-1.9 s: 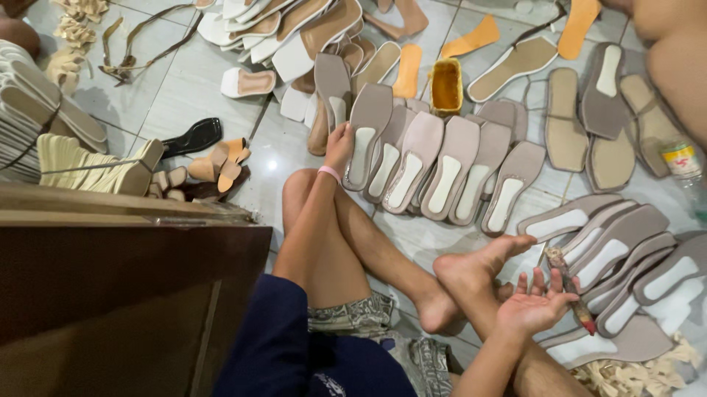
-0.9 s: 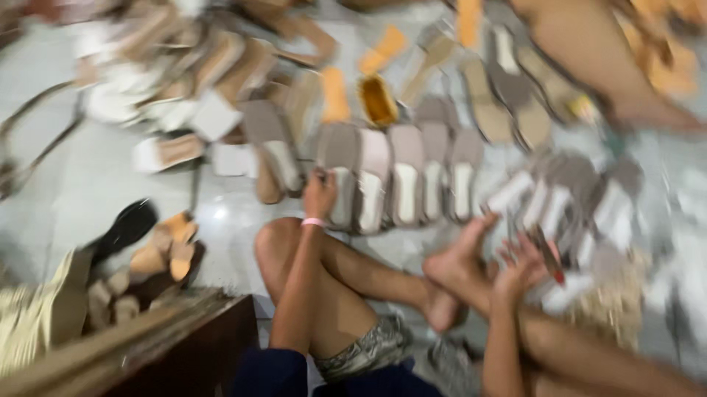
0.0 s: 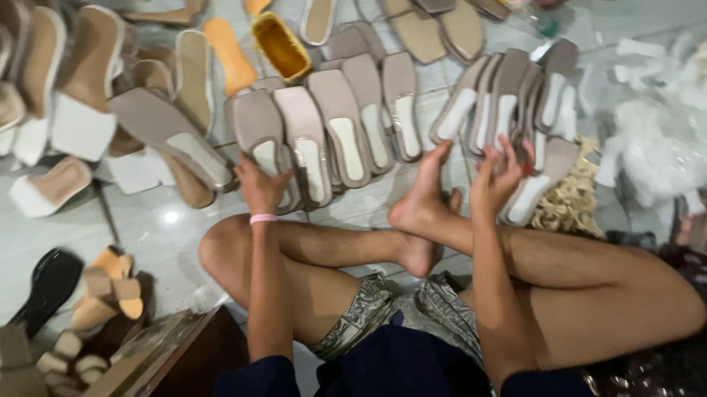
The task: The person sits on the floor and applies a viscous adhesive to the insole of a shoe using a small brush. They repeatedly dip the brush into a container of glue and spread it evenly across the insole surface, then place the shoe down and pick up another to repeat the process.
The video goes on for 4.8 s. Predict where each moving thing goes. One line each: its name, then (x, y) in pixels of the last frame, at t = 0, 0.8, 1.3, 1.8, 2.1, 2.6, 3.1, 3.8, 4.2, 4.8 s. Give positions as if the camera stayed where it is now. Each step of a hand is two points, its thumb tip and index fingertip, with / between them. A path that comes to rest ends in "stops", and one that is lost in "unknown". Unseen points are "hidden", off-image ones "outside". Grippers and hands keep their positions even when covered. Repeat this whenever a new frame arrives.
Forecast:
red-tipped glue brush: (524, 152) hidden hidden hidden hidden hidden (345, 163) (360, 19) (299, 31) (292, 35)
taupe insole with white heel pad: (263, 143) (255, 139) (256, 137) (287, 109) (299, 109) stops
taupe insole with white heel pad: (508, 99) (508, 99) (501, 101) (503, 105) (502, 110) (509, 98) (300, 108) (229, 93) (230, 89) (225, 85)
left hand: (290, 168)/(236, 146) (291, 160)/(226, 146) (290, 161)/(230, 147) (289, 155)/(252, 108) (281, 127)/(270, 68) (307, 123)/(262, 83) (296, 114)/(316, 101) (191, 91)/(241, 82) (182, 103)/(240, 78) (178, 100)/(228, 77)
right hand: (495, 148)/(524, 137) (488, 121)/(553, 105) (479, 123)/(529, 102) (474, 120)/(529, 103) (483, 128)/(544, 110) (494, 146)/(554, 120) (313, 174)/(341, 131) (355, 21)/(350, 21) (294, 39)/(293, 33) (288, 41)/(288, 36)

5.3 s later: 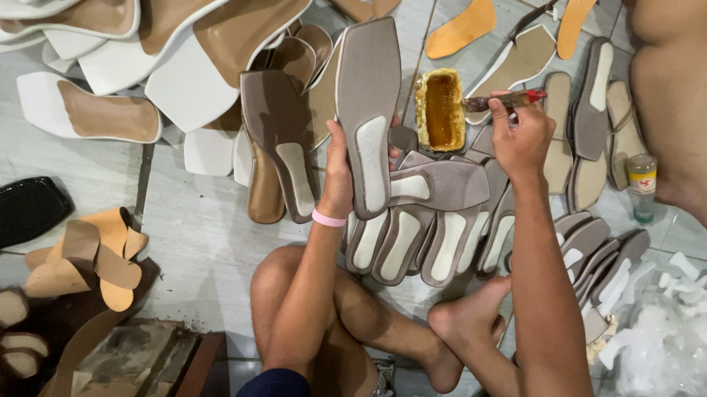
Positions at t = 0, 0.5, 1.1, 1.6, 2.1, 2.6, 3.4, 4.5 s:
red-tipped glue brush: (505, 100) (564, 94) (449, 183) (428, 191) (463, 166) (458, 165) (471, 176) (439, 166)
taupe insole with white heel pad: (368, 116) (370, 115) (379, 119) (383, 116) (403, 132) (417, 146) (403, 136) (394, 127)
left hand: (327, 121)/(386, 117) (328, 122)/(385, 116) (343, 130)/(394, 131) (357, 137)/(376, 97) (365, 135)/(410, 127) (371, 136)/(422, 161) (354, 131)/(409, 143) (358, 134)/(387, 121)
right hand: (492, 99)/(495, 93) (549, 93)/(545, 82) (434, 181)/(434, 168) (410, 184)/(418, 173) (448, 163)/(447, 151) (438, 165)/(437, 155) (459, 171)/(451, 165) (426, 155)/(426, 146)

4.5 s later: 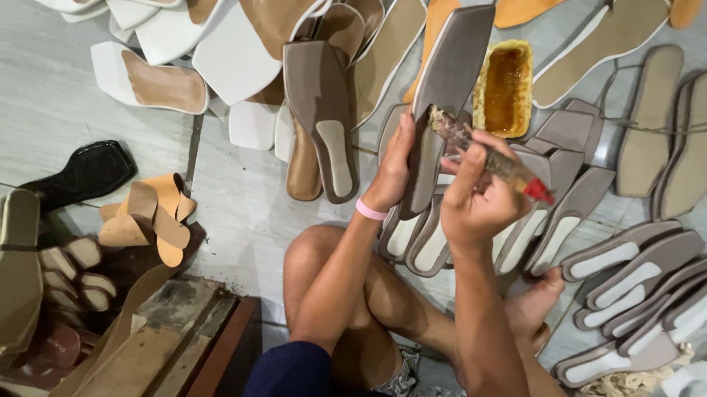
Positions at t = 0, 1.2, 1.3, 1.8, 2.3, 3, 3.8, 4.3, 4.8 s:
red-tipped glue brush: (490, 157) (459, 246) (482, 253) (533, 199) (508, 202) (506, 176) (570, 128) (533, 105) (582, 107)
taupe insole with white heel pad: (444, 108) (405, 100) (418, 102) (438, 107) (448, 107) (441, 107) (433, 109) stops
left hand: (402, 114)/(437, 100) (361, 104)/(429, 98) (366, 103)/(439, 100) (386, 104)/(453, 105) (395, 108)/(459, 113) (387, 106)/(447, 108) (380, 104)/(448, 108) stops
right hand: (476, 144)/(478, 132) (439, 240)/(451, 228) (463, 246)/(470, 228) (517, 200)/(522, 176) (480, 194)/(490, 176) (487, 164)/(490, 155) (558, 124)/(553, 120) (524, 109)/(525, 104) (568, 108)/(568, 103)

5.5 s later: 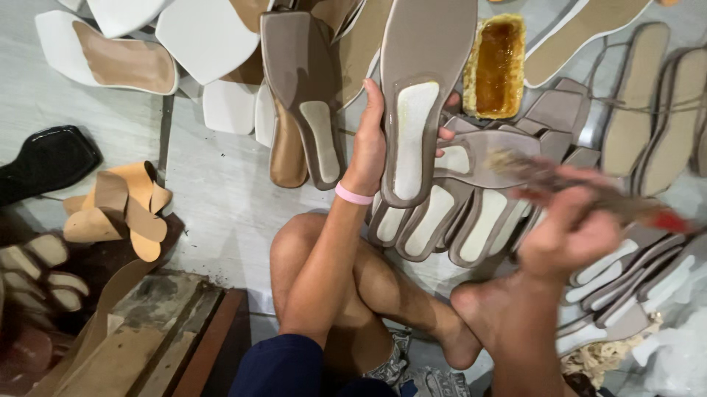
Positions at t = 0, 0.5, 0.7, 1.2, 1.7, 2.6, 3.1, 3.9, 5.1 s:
red-tipped glue brush: (585, 192) (469, 202) (459, 223) (428, 245) (464, 237) (526, 162) (471, 166) (468, 174) (453, 245)
taupe insole with white heel pad: (422, 84) (418, 84) (414, 83) (421, 86) (421, 87) (446, 94) (450, 98) stops
left hand: (365, 79)/(438, 79) (361, 78)/(430, 77) (359, 79)/(428, 80) (367, 78)/(434, 81) (369, 80)/(439, 84) (395, 87)/(450, 109) (400, 92)/(446, 111) (402, 82)/(455, 107) (404, 82)/(465, 102)
right hand: (582, 186)/(567, 171) (449, 190)/(457, 178) (440, 212)/(450, 203) (414, 243)/(423, 222) (458, 267)/(451, 246) (491, 145)/(503, 133) (449, 158)/(453, 139) (458, 151)/(460, 142) (444, 235)/(434, 221)

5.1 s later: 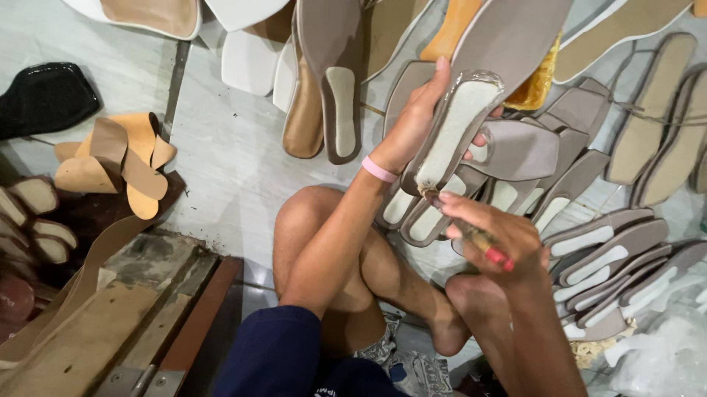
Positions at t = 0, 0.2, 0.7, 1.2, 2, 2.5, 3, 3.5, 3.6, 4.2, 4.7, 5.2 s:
red-tipped glue brush: (468, 230) (519, 176) (438, 242) (476, 233) (478, 228) (515, 206) (546, 155) (527, 257) (560, 273) (585, 362) (569, 345) (545, 339)
taupe insole with white heel pad: (486, 75) (486, 82) (469, 76) (469, 74) (465, 71) (486, 79) (495, 82) (484, 81) (484, 84) (436, 185) (465, 291) (540, 320)
left hand: (440, 57)/(496, 87) (444, 60)/(497, 89) (426, 57)/(480, 79) (425, 54)/(484, 75) (416, 52)/(478, 68) (432, 60)/(500, 85) (441, 70)/(490, 101) (437, 64)/(491, 93) (437, 63)/(491, 93) (411, 175)/(438, 185) (464, 292)/(467, 271) (551, 334)/(553, 297)
right hand: (459, 220)/(452, 204) (490, 161)/(493, 149) (425, 233)/(434, 215) (453, 228)/(456, 225) (452, 215)/(463, 200) (490, 198)/(487, 193) (519, 148)/(535, 121) (505, 265)/(506, 243) (551, 285)/(535, 261) (585, 389)/(587, 365) (553, 339)/(568, 329) (522, 331)/(532, 309)

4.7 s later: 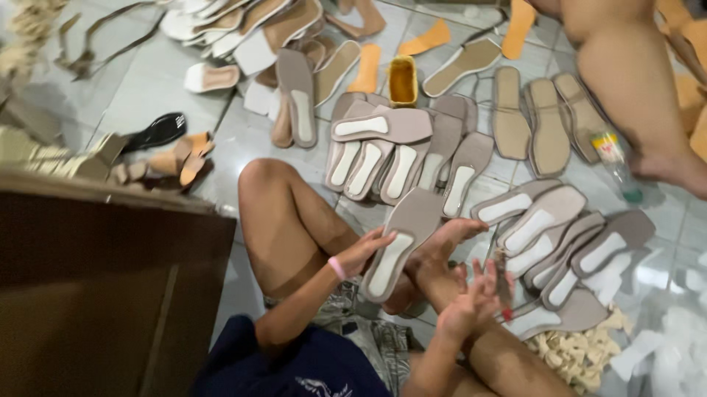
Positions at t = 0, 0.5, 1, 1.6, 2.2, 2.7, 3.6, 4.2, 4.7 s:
red-tipped glue brush: (503, 285) (481, 285) (511, 299) (491, 273) (486, 274) (486, 260) (483, 259) (463, 236) (425, 210)
taupe insole with white heel pad: (381, 126) (381, 126) (382, 127) (385, 129) (363, 127) (348, 134) (329, 126) stops
taupe insole with white heel pad: (401, 244) (458, 249) (490, 254) (467, 233) (462, 236) (461, 221) (461, 220) (450, 200) (411, 183)
left hand: (394, 234)/(405, 232) (449, 235)/(459, 223) (351, 151)/(345, 106) (338, 140)/(351, 104) (332, 158)/(319, 124) (335, 175)/(310, 152) (329, 165)/(302, 142) (326, 184)/(340, 155) (368, 202)/(372, 174)
right hand: (483, 276)/(500, 272) (453, 271)/(463, 257) (484, 276)/(510, 270) (462, 255)/(489, 249) (458, 256)/(484, 249) (456, 242)/(483, 235) (456, 240)/(481, 233) (445, 221)/(471, 215) (408, 202)/(429, 195)

